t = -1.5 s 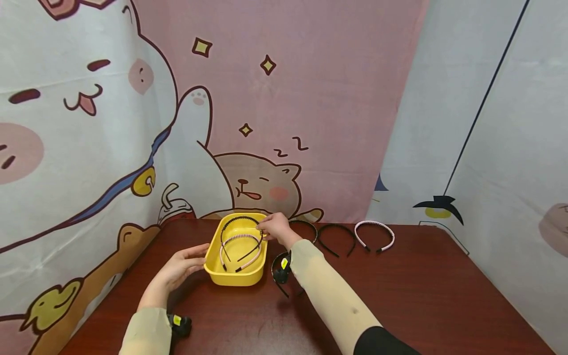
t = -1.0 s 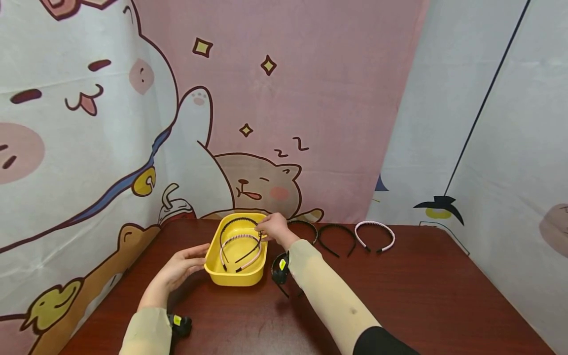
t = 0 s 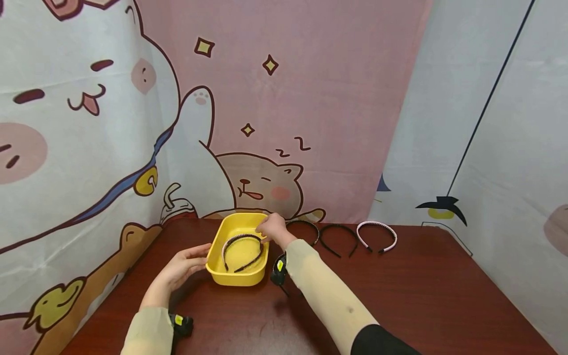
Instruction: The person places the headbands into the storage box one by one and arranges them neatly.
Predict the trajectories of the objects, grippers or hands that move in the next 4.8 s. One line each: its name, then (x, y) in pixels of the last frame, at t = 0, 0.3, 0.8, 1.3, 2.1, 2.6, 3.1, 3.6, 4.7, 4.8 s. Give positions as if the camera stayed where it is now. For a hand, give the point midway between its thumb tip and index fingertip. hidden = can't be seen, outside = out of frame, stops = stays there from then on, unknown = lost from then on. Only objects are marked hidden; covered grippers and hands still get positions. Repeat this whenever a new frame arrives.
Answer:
right hand: (263, 231) (263, 231) (271, 225) (293, 228) (317, 249) (317, 255) stops

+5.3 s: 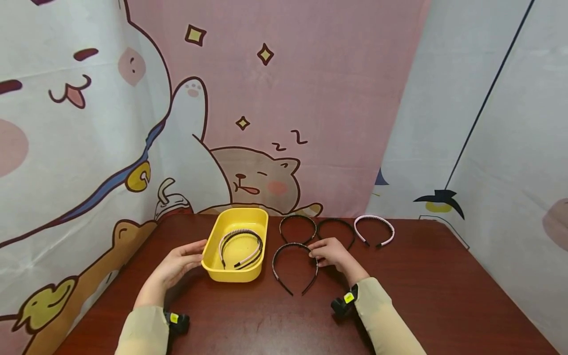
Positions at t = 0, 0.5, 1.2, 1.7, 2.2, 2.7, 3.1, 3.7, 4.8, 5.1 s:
black headband with light side decorations: (296, 266) (294, 264) (294, 262) (296, 255) (297, 246) (298, 237) (297, 229) (292, 222) (283, 209) (280, 207)
right hand: (315, 253) (315, 251) (316, 249) (318, 242) (319, 233) (320, 224) (320, 216) (315, 210) (307, 197) (304, 195)

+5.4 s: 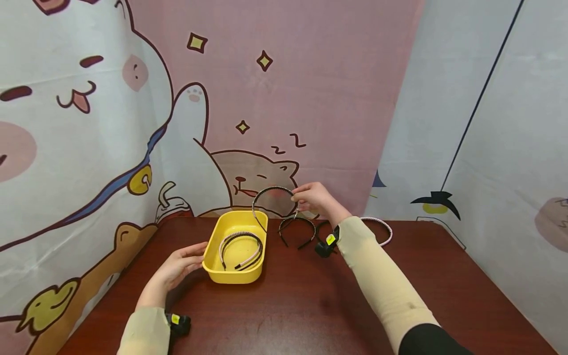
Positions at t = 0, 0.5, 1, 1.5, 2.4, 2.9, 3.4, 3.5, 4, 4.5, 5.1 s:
black headband with light side decorations: (275, 209) (267, 213) (257, 216) (252, 219) (241, 227) (237, 232) (237, 235) (236, 235) (237, 237) (237, 239) (241, 250)
right hand: (297, 197) (289, 200) (279, 204) (275, 207) (263, 215) (258, 222) (258, 226) stops

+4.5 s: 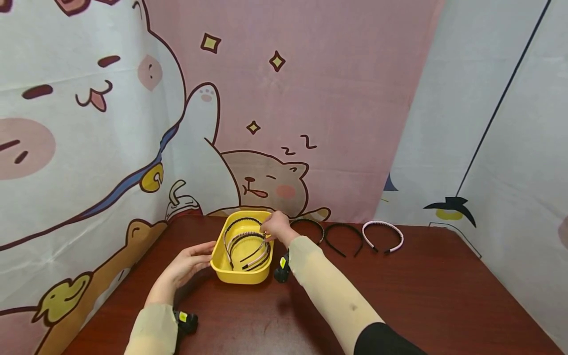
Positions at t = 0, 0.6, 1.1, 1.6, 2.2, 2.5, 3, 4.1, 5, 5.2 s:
black headband with light side decorations: (245, 239) (249, 250) stops
right hand: (267, 230) (269, 229) (281, 219) (311, 205) (347, 205) (362, 212) (391, 216) (410, 231) (408, 236) (408, 238)

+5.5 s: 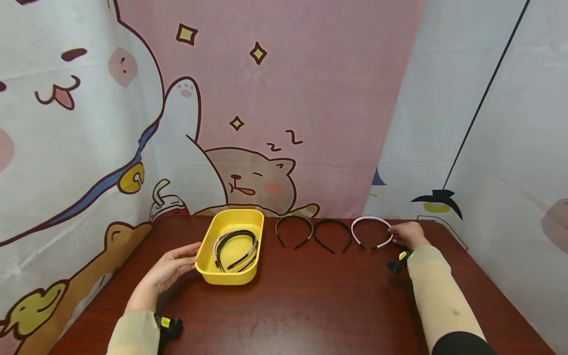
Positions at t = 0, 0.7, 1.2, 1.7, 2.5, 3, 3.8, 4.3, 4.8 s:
pale pink headband with black tips: (372, 232) (375, 229) (371, 224) (364, 223) (354, 222) (347, 221) (331, 218) (321, 218) (311, 219)
right hand: (397, 232) (400, 227) (397, 219) (391, 217) (381, 216) (373, 214) (357, 211) (347, 211) (336, 211)

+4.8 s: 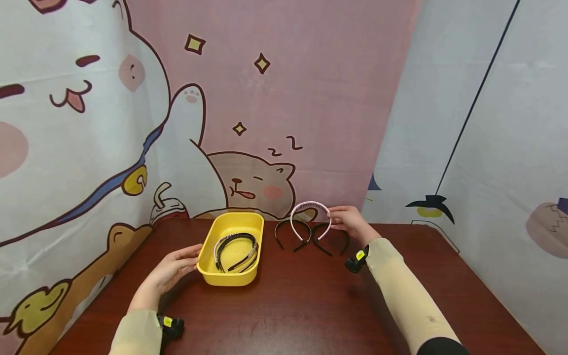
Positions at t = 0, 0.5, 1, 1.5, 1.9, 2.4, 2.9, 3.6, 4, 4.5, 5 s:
pale pink headband with black tips: (311, 221) (303, 218) (295, 218) (287, 218) (280, 218) (271, 219) (263, 220) (252, 224) (248, 226) (245, 229) (239, 231)
right hand: (334, 214) (327, 212) (319, 211) (311, 211) (304, 210) (295, 211) (286, 212) (275, 214) (271, 214) (267, 217) (263, 219)

